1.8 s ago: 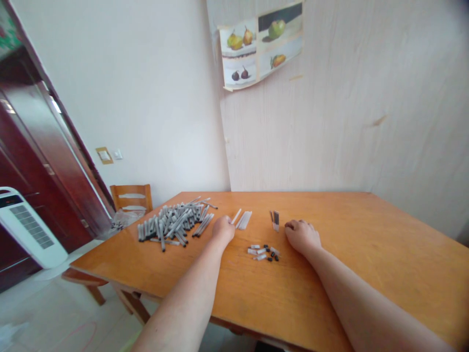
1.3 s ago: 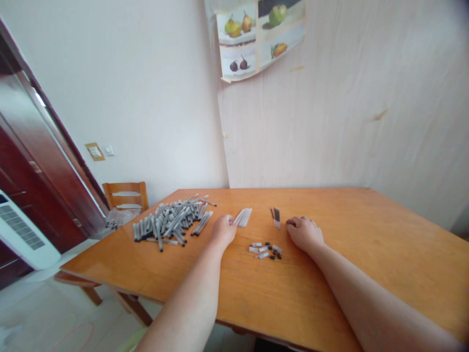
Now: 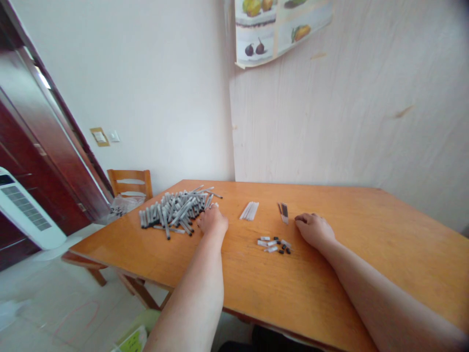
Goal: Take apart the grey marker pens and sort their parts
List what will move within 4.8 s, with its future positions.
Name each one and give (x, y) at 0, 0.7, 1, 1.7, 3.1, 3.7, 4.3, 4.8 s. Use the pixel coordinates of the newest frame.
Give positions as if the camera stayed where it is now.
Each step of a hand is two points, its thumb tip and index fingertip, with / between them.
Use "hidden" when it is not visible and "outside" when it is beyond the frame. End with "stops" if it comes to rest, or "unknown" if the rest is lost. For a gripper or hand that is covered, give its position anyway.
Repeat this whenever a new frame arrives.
grey marker pen (barrel): (208, 207) (256, 203) (278, 214) (283, 215) (259, 204) stops
clear pen cap: hidden (263, 198) (288, 211) (294, 209) (287, 242) hidden hidden hidden
left hand: (219, 214)/(217, 209) (246, 211)/(250, 202) (267, 219)/(276, 211) (281, 219)/(281, 223) (259, 208)/(262, 210) (261, 208)/(262, 207) stops
right hand: (299, 222)/(296, 222) (297, 210)/(292, 212) (293, 204)/(289, 215) (297, 201)/(299, 212) (291, 238)/(292, 241) (275, 223)/(278, 233) stops

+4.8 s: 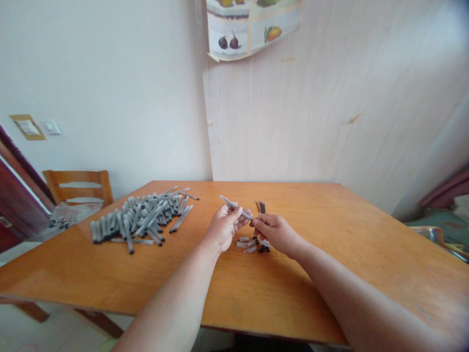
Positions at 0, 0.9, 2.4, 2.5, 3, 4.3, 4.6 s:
grey marker pen (barrel): (236, 207) (235, 209) (234, 210) (235, 211) (233, 210) (225, 209) (225, 210)
small black pen tip: (252, 220) (253, 220) (250, 221) (252, 223) (252, 224) (257, 235) (257, 235)
right hand: (253, 222)/(255, 231) (253, 221)/(255, 228) (253, 226)/(255, 231) (253, 228)/(254, 229) (254, 228)/(255, 229) (263, 222)/(262, 229) (257, 228)/(259, 232)

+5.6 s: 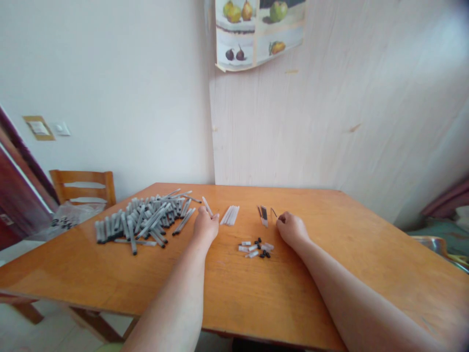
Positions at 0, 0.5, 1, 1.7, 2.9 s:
grey marker pen (barrel): (208, 208) (216, 209) (218, 212) (223, 216) (229, 213)
left hand: (218, 215)/(212, 213) (219, 219)/(217, 219) (219, 220)/(215, 221) (217, 225)/(219, 222) (226, 219)/(230, 214)
right hand: (279, 222)/(278, 224) (274, 223)/(270, 221) (272, 225)/(267, 219) (273, 225)/(267, 221) (276, 223)/(271, 215)

